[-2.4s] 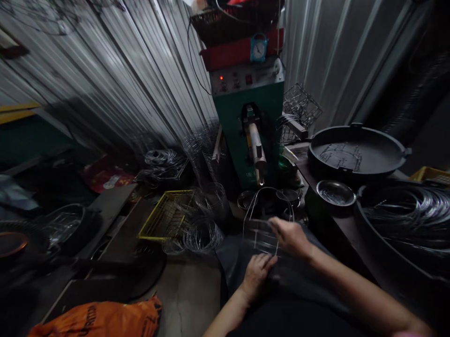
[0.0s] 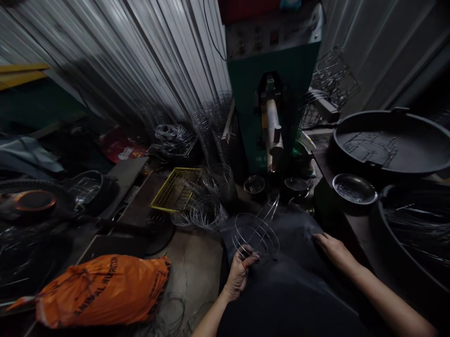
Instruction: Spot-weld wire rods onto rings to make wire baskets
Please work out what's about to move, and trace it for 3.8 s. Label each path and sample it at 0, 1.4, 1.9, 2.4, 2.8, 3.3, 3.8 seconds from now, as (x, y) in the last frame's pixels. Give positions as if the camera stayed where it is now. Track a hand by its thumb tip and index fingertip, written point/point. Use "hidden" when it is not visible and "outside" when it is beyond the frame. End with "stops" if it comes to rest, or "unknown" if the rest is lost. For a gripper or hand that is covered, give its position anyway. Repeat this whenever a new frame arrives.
wire basket with curved rods: (256, 237) (259, 216) (258, 200) (260, 193) stops
left hand: (254, 257)/(250, 251) (262, 228)/(255, 219) (263, 210)/(256, 204) (264, 200)/(258, 196) (264, 195)/(258, 191) stops
right hand: (317, 241)/(310, 238) (280, 198)/(278, 203) (280, 183)/(279, 189) (280, 175)/(280, 180) (279, 172)/(280, 176) (285, 169)/(282, 168) (281, 171)/(279, 171)

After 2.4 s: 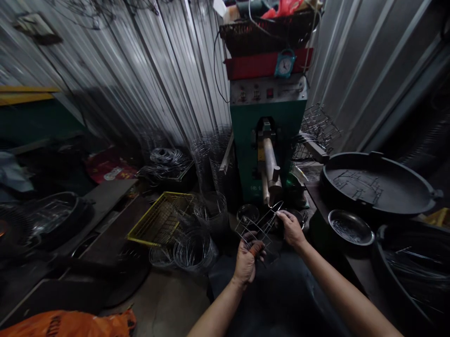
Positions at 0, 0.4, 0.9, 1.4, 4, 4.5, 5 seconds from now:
right hand: (277, 211)/(277, 216) (276, 208)/(277, 212) (282, 206)/(279, 204) (278, 207)/(276, 207) unknown

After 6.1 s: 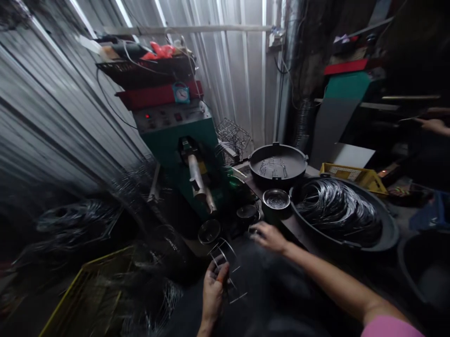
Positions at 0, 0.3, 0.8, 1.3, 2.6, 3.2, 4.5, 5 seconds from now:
round wire ring frame: (228, 270) (227, 266) (221, 261) (202, 251) (201, 261) (195, 250) (200, 229) (199, 228)
bunch of curved wire rods: hidden hidden (313, 175) (226, 229) (225, 249) (218, 226) (219, 212) (220, 212)
left hand: (228, 263)/(224, 255) (223, 256)/(221, 251) (217, 253)/(215, 248) (184, 247)/(202, 238) (218, 255)/(211, 245) (202, 250)/(199, 242) (208, 223)/(204, 219) (207, 222)/(204, 218)
right hand: (254, 232)/(251, 227) (311, 187)/(311, 185) (321, 174)/(320, 173) (243, 222)/(242, 220) (231, 243)/(232, 244) (226, 217)/(224, 218) (224, 205)/(223, 206) (224, 204)/(223, 206)

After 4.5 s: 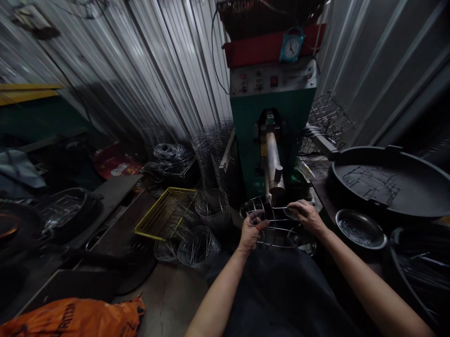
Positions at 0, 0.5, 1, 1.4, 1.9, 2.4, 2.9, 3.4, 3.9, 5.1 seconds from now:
left hand: (268, 220)/(263, 212) (268, 219)/(263, 211) (268, 219)/(263, 211) (268, 222)/(264, 213) (268, 220)/(264, 212) (268, 219)/(263, 212) (267, 219)/(263, 212) (266, 217)/(264, 211) (265, 213)/(261, 210) (266, 208)/(262, 205)
right hand: (290, 208)/(287, 209) (290, 208)/(287, 208) (290, 207)/(287, 208) (291, 210)/(288, 210) (290, 209)/(287, 210) (290, 208)/(287, 209) (291, 209)/(288, 208) (286, 220)/(284, 219) (289, 212)/(289, 212) (290, 206)/(290, 207)

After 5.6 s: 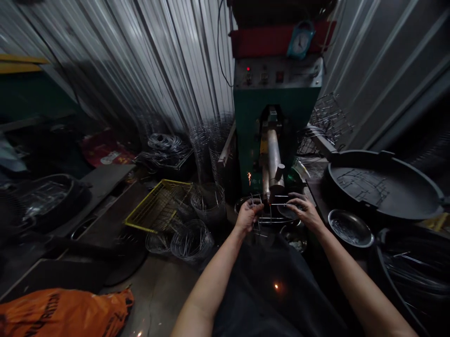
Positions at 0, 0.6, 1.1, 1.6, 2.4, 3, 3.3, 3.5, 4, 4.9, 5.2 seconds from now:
round wire ring frame: (260, 214) (251, 268) (264, 283) (259, 271) (259, 261) (260, 257) (262, 248) (263, 237) (265, 221) (262, 216) (265, 216)
bunch of curved wire rods: (281, 206) (277, 229) (281, 233) (279, 235) (283, 238) (285, 232) (287, 225) (288, 218) (287, 206) (287, 198) (288, 198)
left hand: (264, 206)/(260, 203) (225, 238)/(231, 242) (233, 265)/(249, 261) (247, 280)/(245, 260) (255, 278)/(246, 260) (262, 266)/(257, 257) (265, 252)/(260, 247) (268, 243)/(262, 239) (270, 227)/(264, 226) (266, 223)/(260, 223) (270, 220)/(264, 222)
right hand: (288, 206)/(287, 206) (330, 262)/(316, 240) (286, 235)/(287, 235) (280, 249)/(279, 245) (277, 246)/(278, 246) (281, 233)/(283, 235) (281, 225)/(284, 227) (282, 217)/(285, 220) (283, 205)/(286, 209) (280, 199)/(281, 202) (282, 198)/(284, 201)

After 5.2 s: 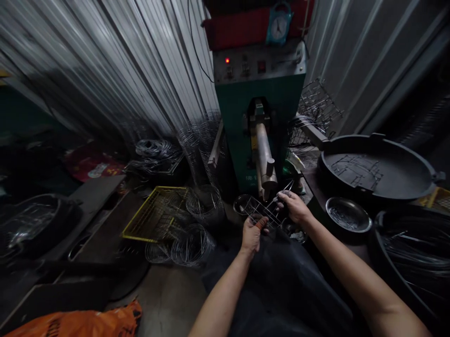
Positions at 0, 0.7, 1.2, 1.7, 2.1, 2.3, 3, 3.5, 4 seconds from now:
left hand: (267, 217)/(262, 219) (267, 212)/(261, 214) (267, 209)/(261, 211) (266, 207)/(259, 210) (266, 211)/(260, 213) (266, 210)/(260, 212) (266, 207)/(260, 209) (266, 208)/(259, 207) (262, 208)/(257, 209)

